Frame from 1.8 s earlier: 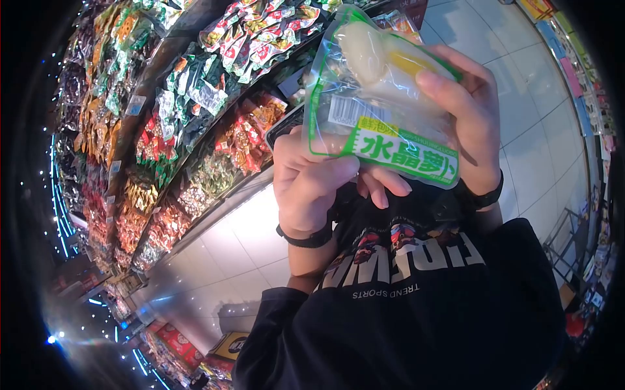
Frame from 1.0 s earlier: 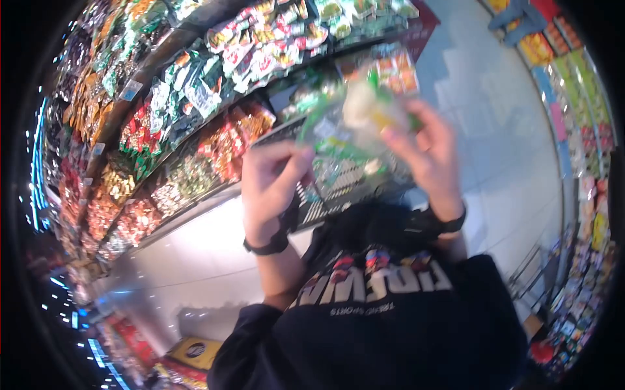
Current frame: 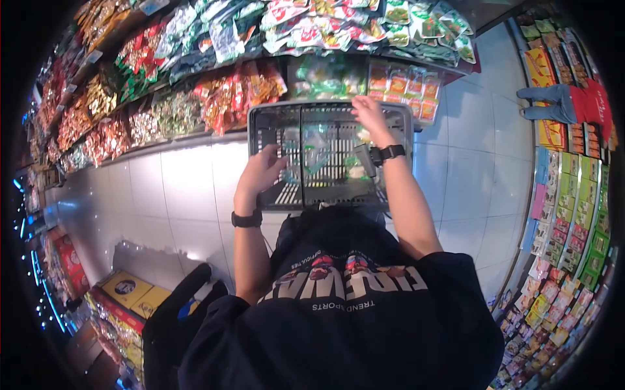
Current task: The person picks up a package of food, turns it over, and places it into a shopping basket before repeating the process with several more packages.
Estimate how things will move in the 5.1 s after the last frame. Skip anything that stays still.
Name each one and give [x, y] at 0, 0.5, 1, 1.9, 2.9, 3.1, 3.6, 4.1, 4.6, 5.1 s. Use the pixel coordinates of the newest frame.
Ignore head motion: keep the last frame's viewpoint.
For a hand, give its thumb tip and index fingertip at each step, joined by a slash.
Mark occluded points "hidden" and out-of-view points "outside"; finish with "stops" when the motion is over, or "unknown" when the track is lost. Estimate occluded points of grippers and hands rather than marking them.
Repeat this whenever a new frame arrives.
gray plastic shopping basket: [329, 158] [333, 152] [333, 153] [331, 151] [326, 154] [325, 151] [329, 153] [320, 159] [317, 151] [329, 159]
bunch of clear green radish packs: [358, 161] [358, 161] [353, 147] [358, 162] [327, 93] [327, 93] hidden hidden hidden hidden
clear green radish packs: [316, 141] [316, 141] [316, 141] [316, 141] [316, 141] [311, 148] [342, 139] [347, 82] [326, 86] [326, 86]
clear green radish pack: [295, 161] [295, 161] [295, 161] [295, 161] [295, 161] [295, 161] [295, 161] [295, 161] [295, 161] [293, 145]
left hand: [286, 160]/[279, 150] [307, 175]/[296, 168] [303, 171]/[303, 169] [304, 172]/[304, 169] [306, 171]/[307, 169] [304, 171]/[306, 167] [304, 173]/[308, 169] [305, 174]/[308, 170] [296, 167]/[289, 159] [302, 160]/[300, 156]
right hand: [355, 101]/[353, 103] [363, 152]/[367, 141] [352, 149]/[355, 136] [359, 165]/[360, 161] [315, 158]/[301, 136] [315, 155]/[301, 147] [345, 125]/[336, 123] [366, 61]/[354, 66] [379, 127]/[388, 113] [396, 153]/[406, 145]

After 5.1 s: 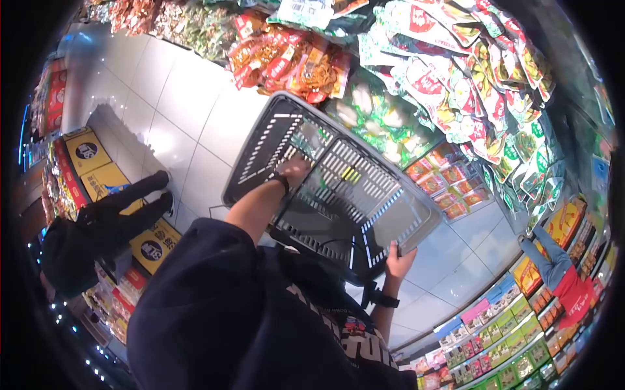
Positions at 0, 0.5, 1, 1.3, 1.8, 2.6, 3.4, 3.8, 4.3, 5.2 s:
gray plastic shopping basket: [332, 190] [338, 189] [334, 186] [331, 201] [331, 201] [331, 201] [320, 195] [349, 222] [331, 196] [316, 223]
clear green radish pack: [308, 146] [318, 139] [296, 173] [261, 200] [310, 283] [363, 288] [406, 150] [406, 150] [406, 150] hidden
left hand: [305, 169]/[306, 162] [319, 141]/[316, 132] [295, 165]/[290, 153] [260, 179]/[249, 174] [301, 243]/[287, 236] [315, 229]/[308, 204] [302, 204]/[298, 185] [295, 191]/[268, 159] [260, 146]/[253, 141] [241, 196]/[237, 189]
right hand: [395, 244]/[410, 242] [400, 241]/[411, 238] [399, 248]/[423, 249] [356, 242]/[384, 232] [336, 260]/[343, 243] [362, 271]/[372, 255] [411, 139]/[415, 129] [423, 251]/[444, 255] [386, 256]/[392, 254] [380, 269]/[382, 267]

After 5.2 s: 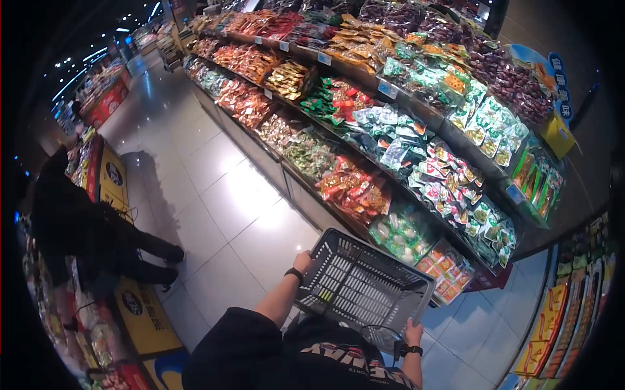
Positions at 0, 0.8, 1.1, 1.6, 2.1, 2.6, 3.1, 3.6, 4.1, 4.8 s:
gray plastic shopping basket: [363, 290] [306, 274] [250, 232] [219, 178] [194, 146] [173, 115] [172, 98] [181, 90] [184, 90] [188, 86]
left hand: [315, 261]/[311, 257] [253, 255]/[250, 254] [206, 217]/[204, 217] [184, 165]/[180, 166] [165, 151]/[164, 154] [155, 117]/[154, 119] [156, 101]/[155, 104] [171, 85]/[171, 86] [178, 81]/[178, 82] [183, 77]/[182, 78]
right hand: [410, 321]/[410, 322] [357, 298]/[359, 299] [297, 252]/[300, 254] [256, 194]/[260, 196] [218, 135]/[223, 137] [185, 108]/[187, 109] [187, 91]/[190, 91] [189, 89]/[190, 90] [185, 91]/[185, 93] [188, 87]/[189, 89]

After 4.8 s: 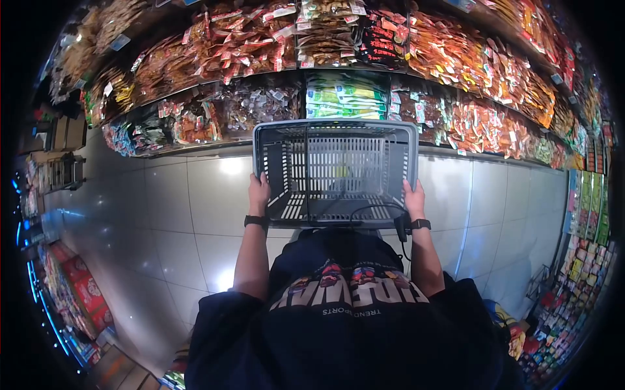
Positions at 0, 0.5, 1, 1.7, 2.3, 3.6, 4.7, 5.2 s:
gray plastic shopping basket: [335, 174] [332, 162] [331, 153] [238, 250] stops
bunch of white and green bamboo shoot packs: [353, 96] [353, 96] [346, 95] [364, 88] [327, 191] [283, 228] [272, 228] [275, 226]
left hand: [264, 173]/[259, 176] [264, 170]/[258, 173] [264, 169]/[259, 171] [266, 160]/[243, 156] [336, 225]/[349, 185] [288, 280]/[297, 228] [275, 269]/[287, 231] [277, 271]/[288, 233]
right hand: [405, 182]/[408, 182] [383, 115]/[391, 102] [357, 89]/[359, 80] [376, 98]/[367, 88] [344, 200]/[372, 167] [294, 268]/[309, 212] [295, 274]/[304, 213] [300, 262]/[307, 211]

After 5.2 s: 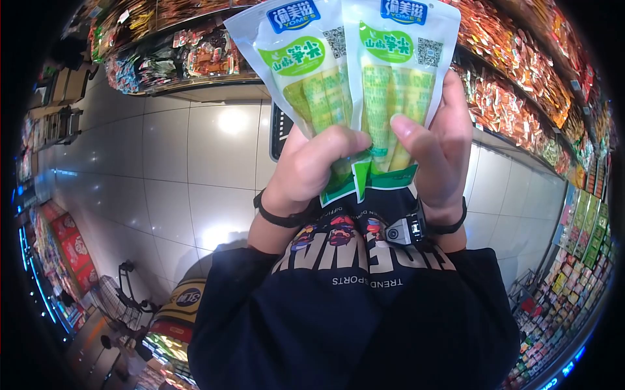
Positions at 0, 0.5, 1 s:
right hand: [403, 117]/[411, 63] [402, 109]/[403, 59] [422, 116]/[414, 63]

